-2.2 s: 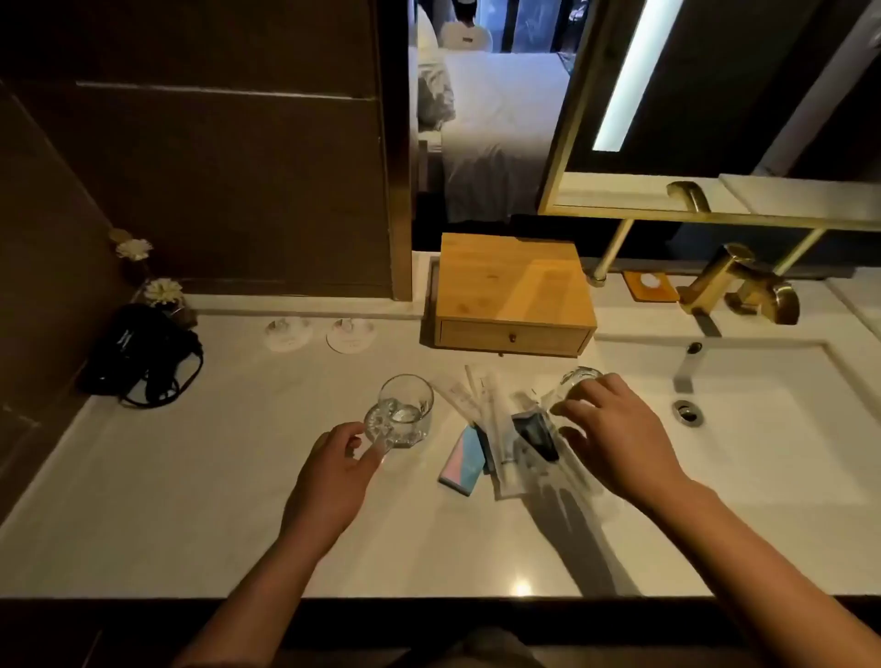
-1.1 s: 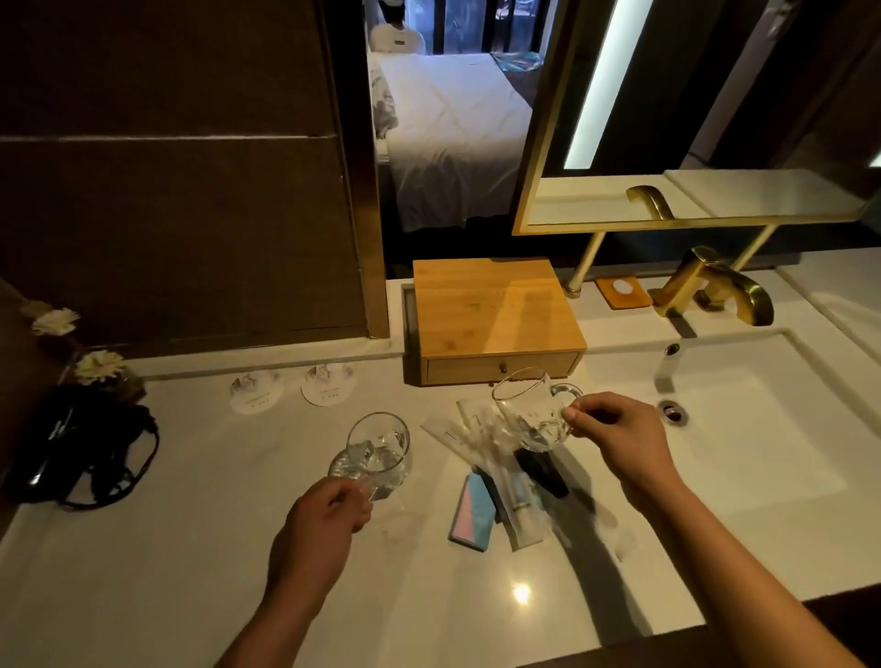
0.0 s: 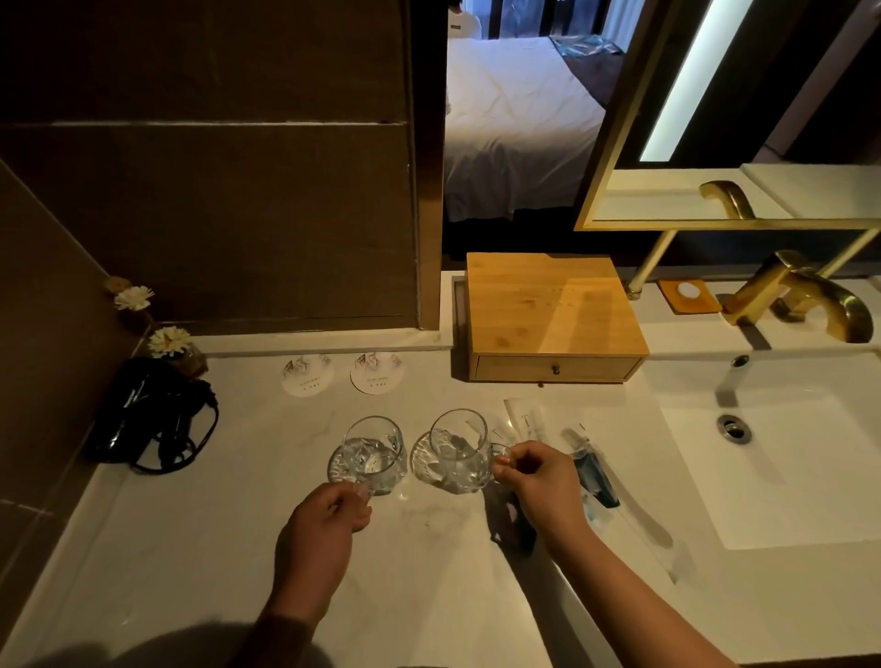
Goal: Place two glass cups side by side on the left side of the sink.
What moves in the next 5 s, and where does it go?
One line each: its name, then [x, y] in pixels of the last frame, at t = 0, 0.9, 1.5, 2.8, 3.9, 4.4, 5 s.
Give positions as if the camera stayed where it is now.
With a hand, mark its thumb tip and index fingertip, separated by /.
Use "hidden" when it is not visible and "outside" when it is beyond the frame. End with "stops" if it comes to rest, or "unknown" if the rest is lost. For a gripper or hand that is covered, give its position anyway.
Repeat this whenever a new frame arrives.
clear glass cup with handle: [374, 455] [353, 463] [292, 399] [294, 351] [298, 354] [297, 353] [289, 350]
clear glass cup with handle: [461, 450] [466, 453] [404, 396] [381, 351] [376, 351] stops
left hand: [356, 490]/[364, 495] [330, 500]/[338, 499] [271, 433]/[281, 436] [282, 377]/[284, 381] [283, 373]/[287, 385] stops
right hand: [493, 467]/[497, 467] [492, 460]/[491, 451] [420, 407]/[428, 401] [393, 359]/[399, 360] [371, 369]/[370, 379] [380, 403]/[396, 395] [378, 432]/[404, 406]

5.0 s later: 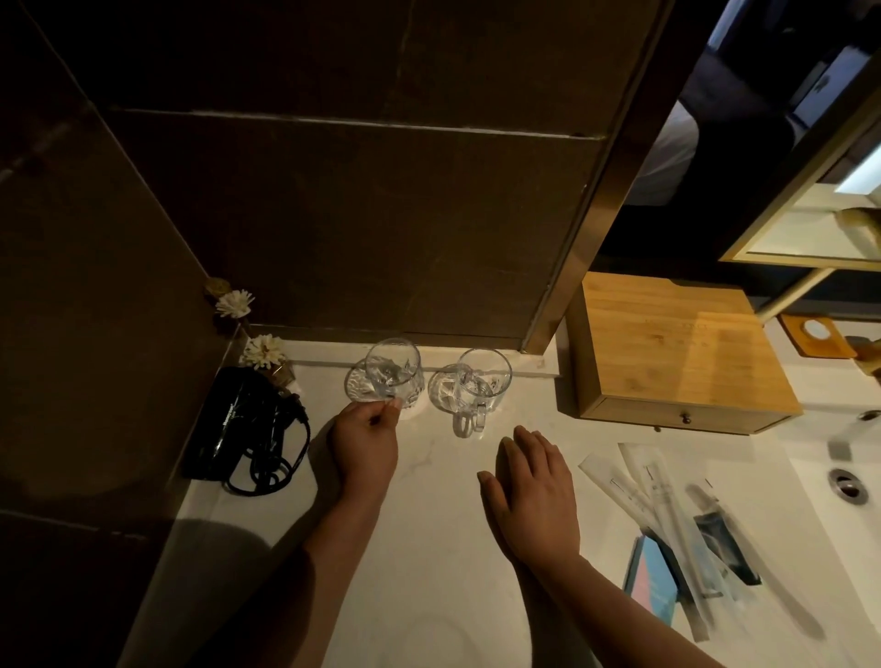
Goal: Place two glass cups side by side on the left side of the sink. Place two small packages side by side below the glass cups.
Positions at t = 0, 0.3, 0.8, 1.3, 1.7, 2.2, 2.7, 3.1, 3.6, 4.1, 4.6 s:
small blue and pink package: [651, 580] [651, 580] [651, 580] [651, 580] [651, 580] [651, 580] [651, 580] [651, 580] [608, 555] [543, 544] [393, 512]
small black sachet: [724, 550] [724, 550] [724, 550] [724, 550] [724, 550] [724, 550] [724, 550] [724, 550] [707, 526] [742, 531] [543, 530]
left hand: [395, 401]/[398, 413] [400, 398]/[403, 408] [408, 401]/[407, 409] [402, 401]/[405, 413] [401, 403]/[404, 416] [401, 406]/[401, 421] [423, 495]/[423, 480] [670, 611]/[629, 542] [619, 587]/[598, 515] [552, 573]/[541, 520] [403, 526]/[384, 503]
right hand: [487, 471]/[508, 440] [488, 471]/[507, 441] [488, 471]/[508, 442] [487, 470]/[505, 443] [475, 406]/[485, 413] [478, 406]/[481, 418] [575, 490]/[570, 487] [754, 590]/[736, 565] [713, 543]/[725, 518] [766, 524]/[785, 533] [568, 515]/[587, 532]

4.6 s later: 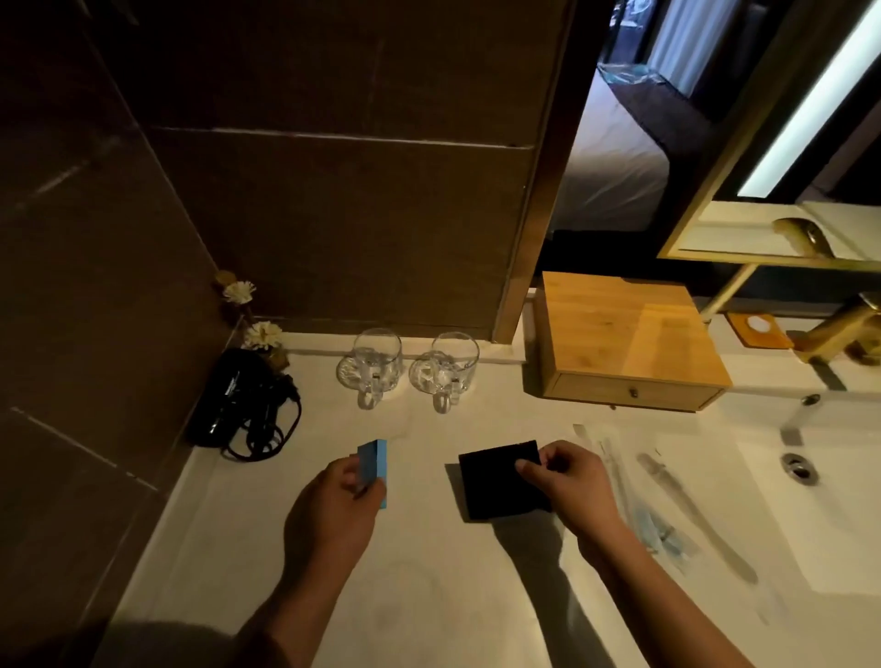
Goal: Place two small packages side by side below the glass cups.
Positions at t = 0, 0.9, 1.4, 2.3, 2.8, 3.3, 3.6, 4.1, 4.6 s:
small blue and pink package: [372, 472] [362, 456] [363, 454] [370, 441] [371, 435] stops
small black sachet: [501, 481] [441, 446] [432, 447] [441, 437] stops
left hand: [380, 481]/[364, 465] [370, 500]/[354, 463] [366, 497]/[355, 465] [376, 477]/[373, 459] [371, 472]/[373, 454] [372, 469]/[373, 448] [373, 472]/[372, 447] [370, 474]/[367, 439] [401, 521]/[409, 497]
right hand: [521, 464]/[537, 477] [464, 494]/[469, 491] [429, 475]/[438, 445] [452, 468]/[448, 447] [448, 469]/[449, 445] [450, 469]/[450, 444] [449, 468]/[450, 442] [455, 463]/[458, 437] [571, 512]/[568, 495]

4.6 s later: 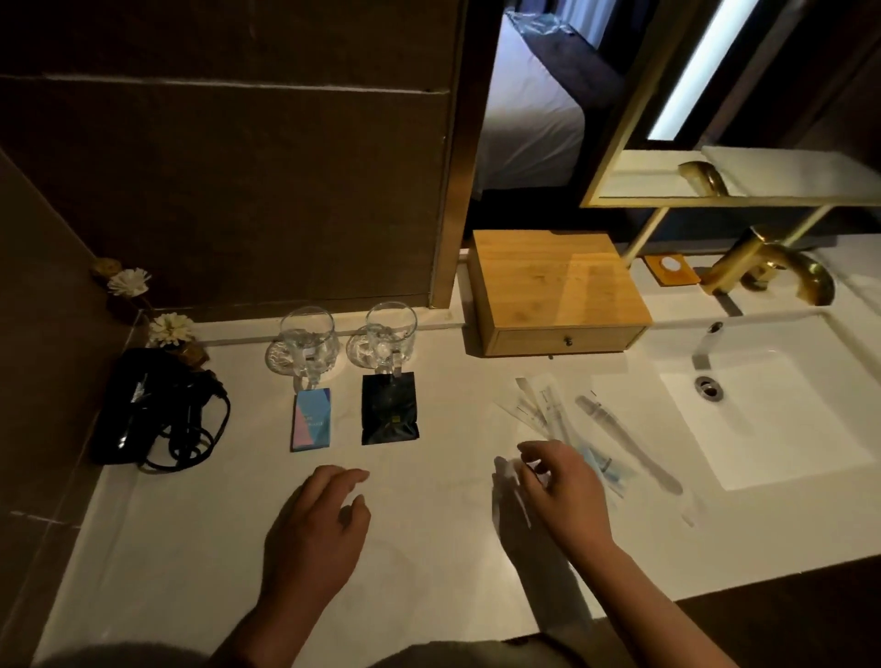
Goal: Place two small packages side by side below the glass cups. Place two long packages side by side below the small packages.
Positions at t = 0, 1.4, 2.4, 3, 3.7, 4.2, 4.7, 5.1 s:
long translucent toothbrush package: [563, 431] [481, 446] [316, 595] [295, 590] [297, 579] [298, 570] [301, 566] [303, 564]
long translucent toothbrush package: [566, 442] [586, 430] [423, 549] [393, 569] [387, 566] [387, 559] [373, 557] [373, 557]
left hand: [356, 502]/[361, 477] [483, 462]/[489, 458] [286, 555]/[274, 527] [290, 561]/[283, 521] [302, 570]/[296, 515] [310, 577]/[304, 519] stops
right hand: [522, 463]/[517, 447] [642, 436]/[648, 432] [438, 452]/[434, 460] [413, 481]/[418, 469] [355, 555]/[379, 508] [359, 548]/[392, 511] [342, 542]/[375, 498] [344, 549]/[372, 508]

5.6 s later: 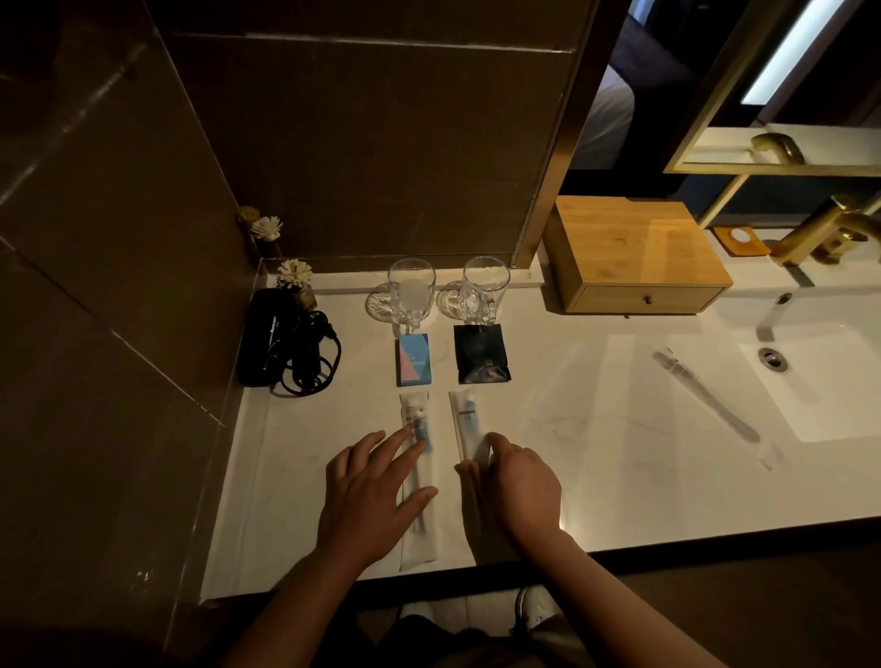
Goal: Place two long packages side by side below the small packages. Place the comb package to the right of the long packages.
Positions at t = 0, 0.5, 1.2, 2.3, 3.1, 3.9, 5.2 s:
comb in translucent package: [713, 402] [713, 402] [713, 402] [711, 406] [609, 433] [548, 465] [530, 471]
left hand: [431, 486]/[419, 444] [431, 485]/[419, 445] [429, 486]/[418, 445] [385, 446]/[375, 426] stops
right hand: [465, 458]/[487, 457] [481, 457]/[489, 440] [487, 459]/[491, 450] [689, 385]/[710, 403] [597, 407]/[601, 417] [548, 430]/[551, 431] [539, 434]/[538, 433]

